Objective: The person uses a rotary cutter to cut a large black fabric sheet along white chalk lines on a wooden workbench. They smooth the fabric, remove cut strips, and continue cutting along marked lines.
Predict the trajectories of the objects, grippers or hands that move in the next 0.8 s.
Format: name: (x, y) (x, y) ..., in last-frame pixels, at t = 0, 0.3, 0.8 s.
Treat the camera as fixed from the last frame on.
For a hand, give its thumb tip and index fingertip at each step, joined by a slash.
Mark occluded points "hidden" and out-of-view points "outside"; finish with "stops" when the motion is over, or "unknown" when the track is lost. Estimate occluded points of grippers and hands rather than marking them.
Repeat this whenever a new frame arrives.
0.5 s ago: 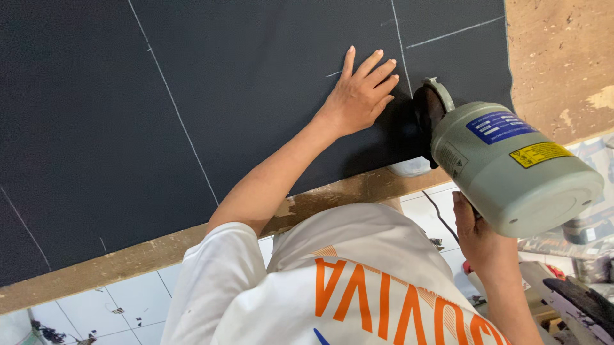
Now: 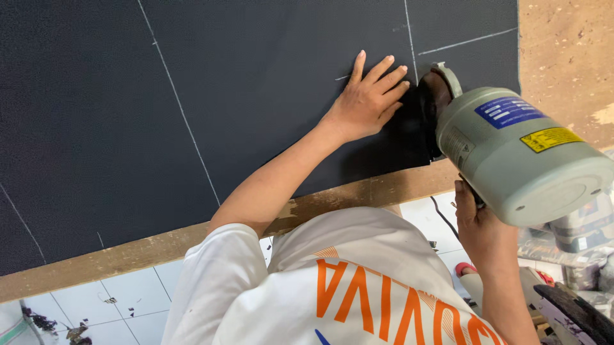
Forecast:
grey-green electric rotary fabric cutter: (513, 148) (510, 128) (508, 94)
left hand: (397, 107)/(405, 86) (397, 101)/(405, 80) (394, 61)/(398, 35)
right hand: (460, 183)/(461, 188) (458, 165)/(462, 162) (455, 138)/(461, 136)

